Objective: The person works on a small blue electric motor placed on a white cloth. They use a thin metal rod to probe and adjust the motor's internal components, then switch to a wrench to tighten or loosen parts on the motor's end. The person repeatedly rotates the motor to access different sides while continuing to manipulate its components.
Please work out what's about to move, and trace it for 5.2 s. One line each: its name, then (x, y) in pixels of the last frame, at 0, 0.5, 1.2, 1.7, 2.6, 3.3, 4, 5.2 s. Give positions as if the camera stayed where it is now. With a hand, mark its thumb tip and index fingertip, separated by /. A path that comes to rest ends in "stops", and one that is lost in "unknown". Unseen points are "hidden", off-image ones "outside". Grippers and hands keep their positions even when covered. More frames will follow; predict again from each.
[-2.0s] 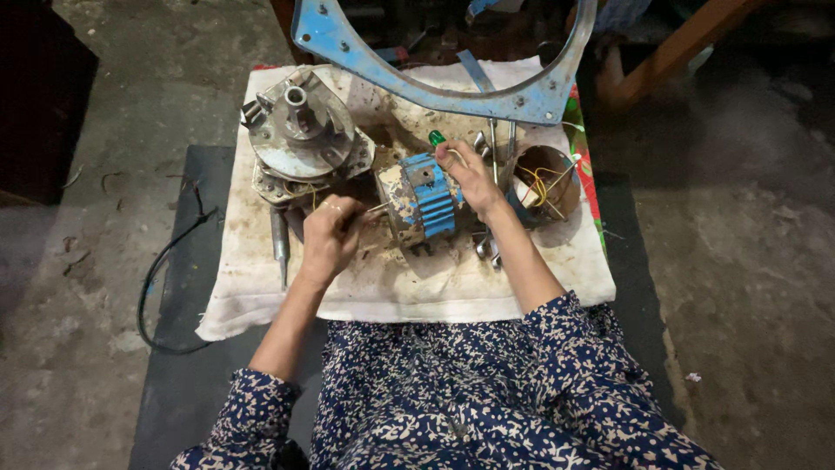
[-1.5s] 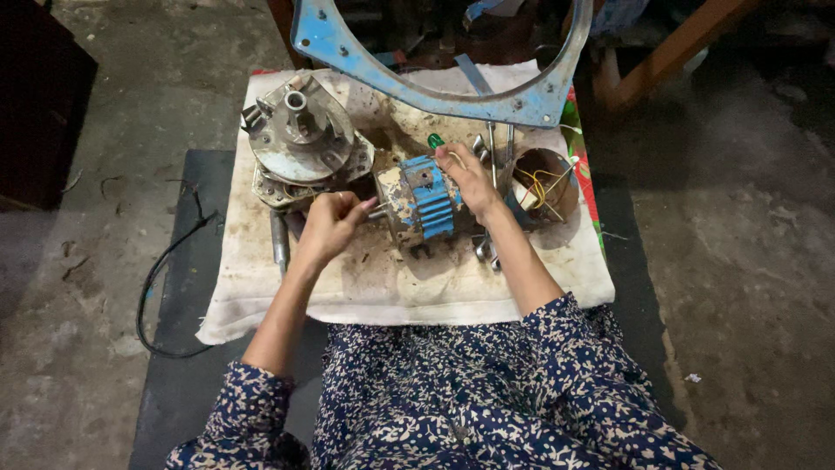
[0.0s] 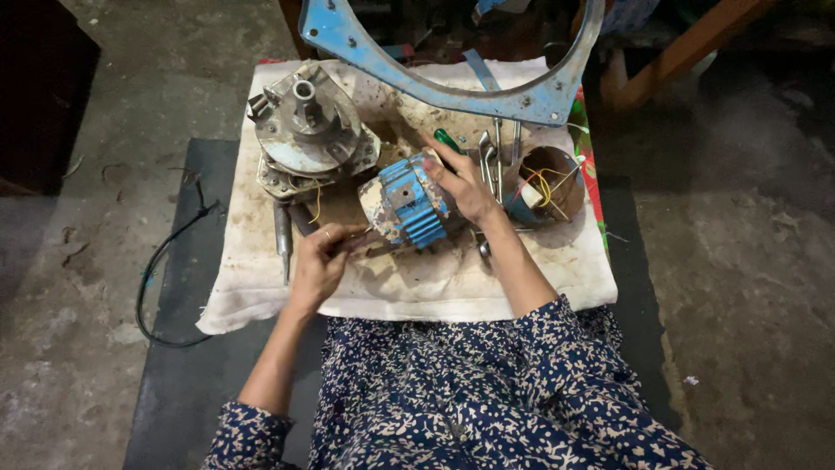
thin metal rod: (365, 231) (366, 233) (366, 233) (364, 232) (368, 224) (376, 221) (373, 222) (375, 214)
left hand: (352, 245)/(363, 228) (356, 238)/(366, 246) (360, 243)/(363, 241) (356, 237)/(364, 249) (360, 235)/(365, 235) (371, 234)/(373, 234) (374, 237)/(371, 234) (363, 225)/(365, 214)
right hand: (427, 163)/(426, 134) (426, 171)/(419, 133) (422, 186)/(418, 137) (423, 186)/(417, 137) (437, 178)/(430, 132) (449, 185)/(440, 135) (442, 160)/(429, 146) (442, 158)/(433, 150)

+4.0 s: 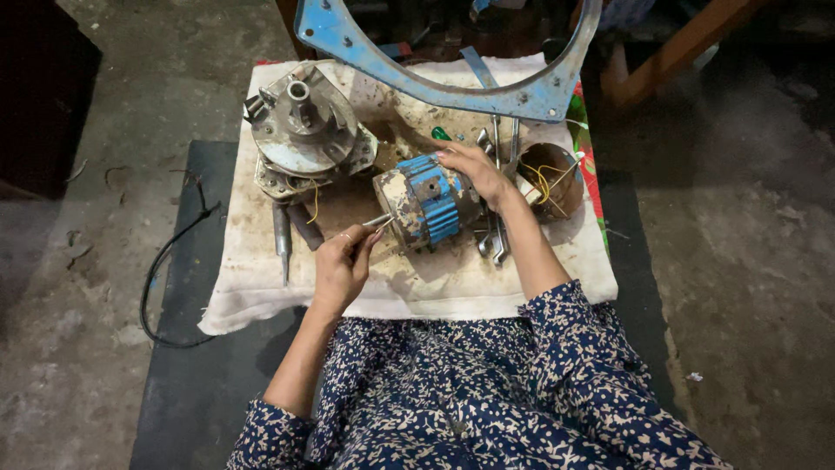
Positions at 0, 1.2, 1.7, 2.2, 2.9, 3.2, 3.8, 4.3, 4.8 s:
small blue electric motor: (423, 201) (426, 196) (425, 188) (423, 188) (429, 189) (428, 188) (435, 186) (427, 186) (426, 185)
thin metal rod: (376, 221) (378, 213) (373, 207) (373, 206) (378, 204) (379, 205) (388, 200) (379, 202) (349, 206)
left hand: (376, 235)/(373, 233) (365, 224)/(367, 213) (357, 215)/(358, 210) (355, 215)/(355, 209) (367, 203)/(366, 214) (366, 212)/(366, 213) (370, 205)/(366, 205) (367, 198)/(354, 214) (326, 215)/(320, 237)
right hand: (445, 159)/(432, 145) (445, 157)/(436, 149) (441, 149)/(433, 146) (443, 151)/(436, 144) (447, 151)/(439, 144) (449, 152)/(441, 144) (455, 149)/(445, 141) (462, 159)/(450, 131) (489, 149)/(487, 134)

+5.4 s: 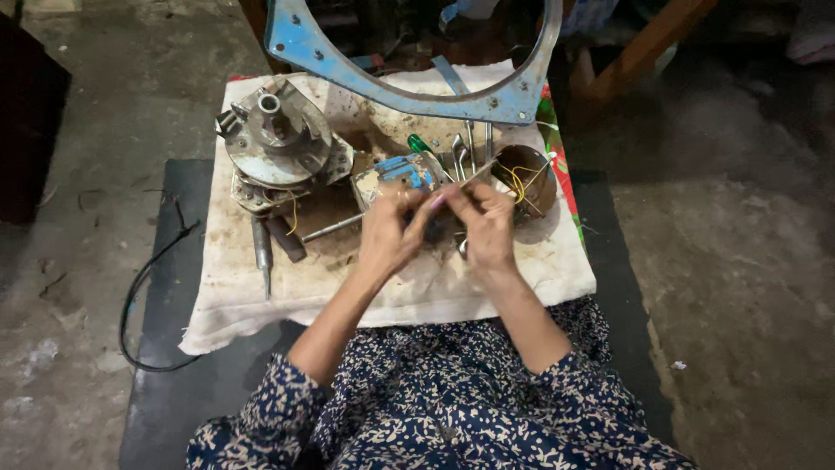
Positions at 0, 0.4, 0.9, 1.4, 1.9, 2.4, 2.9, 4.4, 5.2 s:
small blue electric motor: (398, 185) (421, 189) (417, 195) (405, 199) (402, 198) (398, 198) (399, 203) (386, 222) (383, 221)
thin metal rod: (470, 179) (480, 159) (476, 179) (449, 192) (442, 202) (433, 189) (447, 192) (424, 221) (422, 223)
left hand: (430, 199)/(418, 196) (464, 221)/(444, 136) (446, 227)/(434, 156) (424, 241)/(411, 166) (421, 238)/(406, 167) (419, 242)/(404, 160) (421, 246)/(415, 160) (394, 162)/(385, 182) (332, 154)/(348, 155)
right hand: (451, 188)/(443, 194) (489, 165)/(486, 155) (490, 185)/(489, 175) (476, 197)/(469, 187) (467, 208)/(463, 196) (458, 192)/(460, 185) (464, 195)/(472, 188) (428, 226)/(436, 221) (427, 223)/(427, 218)

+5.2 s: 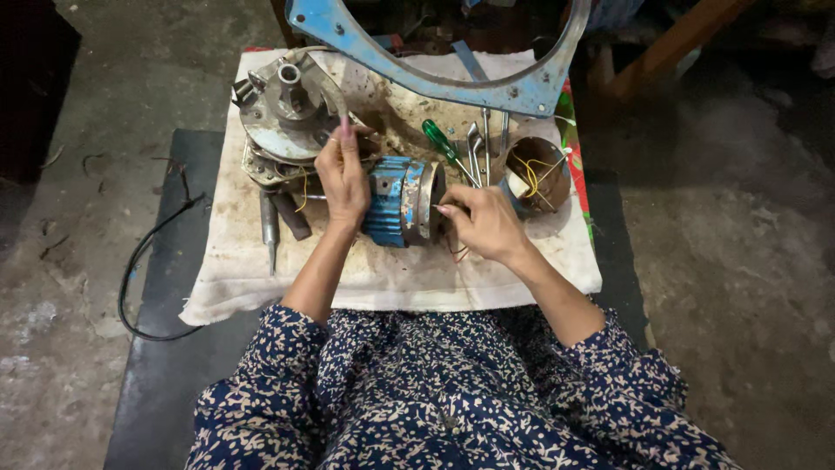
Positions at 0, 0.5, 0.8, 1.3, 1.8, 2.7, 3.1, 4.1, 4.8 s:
small blue electric motor: (397, 201) (394, 200) (409, 198) (422, 190) (423, 192) (428, 174) (427, 170) (430, 173) (432, 182)
thin metal rod: (437, 206) (438, 208) (461, 204) (474, 186) (476, 188) (477, 153) (477, 153) (471, 158) (474, 169)
left hand: (350, 128)/(365, 131) (428, 243)/(333, 200) (423, 237)/(328, 191) (425, 227)/(346, 176) (419, 237)/(377, 201) (422, 210)/(379, 199) (435, 226)/(391, 178) (416, 208)/(430, 123) (416, 216)/(438, 140)
right hand: (441, 207)/(441, 201) (446, 210)/(447, 204) (467, 204)/(466, 202) (479, 189)/(478, 184) (479, 193)/(479, 187) (498, 161)/(483, 147) (484, 156)/(483, 148) (474, 161)/(480, 158) (480, 178)/(481, 172)

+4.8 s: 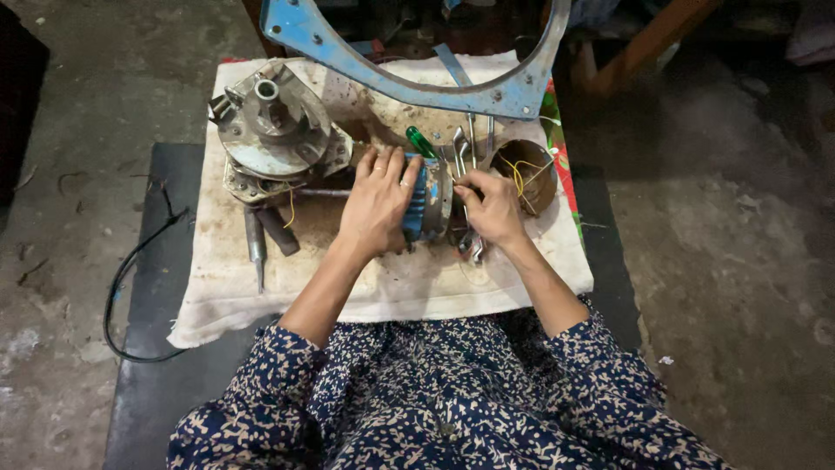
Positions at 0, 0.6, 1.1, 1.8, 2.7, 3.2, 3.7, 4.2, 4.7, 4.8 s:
small blue electric motor: (412, 197) (412, 206) (410, 207) (412, 205) (414, 204) (401, 208) (395, 211) (387, 209) stops
thin metal rod: (454, 181) (456, 195) (454, 199) (456, 203) (456, 202) (444, 209) (438, 215) (426, 209) stops
left hand: (397, 232)/(415, 155) (394, 237)/(416, 168) (398, 240)/(414, 167) (397, 241)/(418, 168) (397, 234)/(416, 168) (388, 243)/(402, 179) (388, 245)/(398, 182) (386, 253)/(380, 179) stops
right hand: (460, 190)/(461, 184) (459, 201)/(461, 196) (460, 201)/(462, 198) (462, 210)/(463, 205) (461, 205)/(462, 202) (450, 213)/(453, 208) (444, 217)/(450, 217) (435, 212)/(439, 210) stops

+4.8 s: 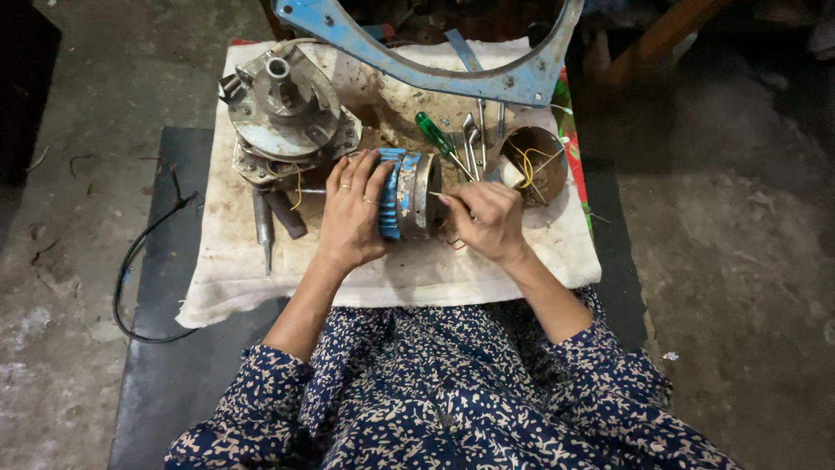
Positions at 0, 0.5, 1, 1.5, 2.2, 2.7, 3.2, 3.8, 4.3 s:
small blue electric motor: (394, 193) (395, 196) (393, 197) (393, 198) (394, 185) (390, 177) stops
thin metal rod: (437, 193) (440, 183) (436, 186) (435, 185) (490, 153) (487, 170) (495, 168) (550, 159) hidden
left hand: (387, 234)/(387, 161) (392, 238)/(386, 162) (393, 236)/(386, 164) (387, 254)/(388, 157) (402, 238)/(382, 139) (407, 225)/(369, 131) (411, 226)/(371, 131) stops
right hand: (446, 195)/(452, 195) (447, 183)/(453, 181) (444, 189)/(459, 193) (438, 187)/(454, 186) (505, 161)/(505, 162) (501, 180)/(493, 173) (515, 178)/(502, 173) (561, 182)/(563, 171) (468, 146)/(484, 112)

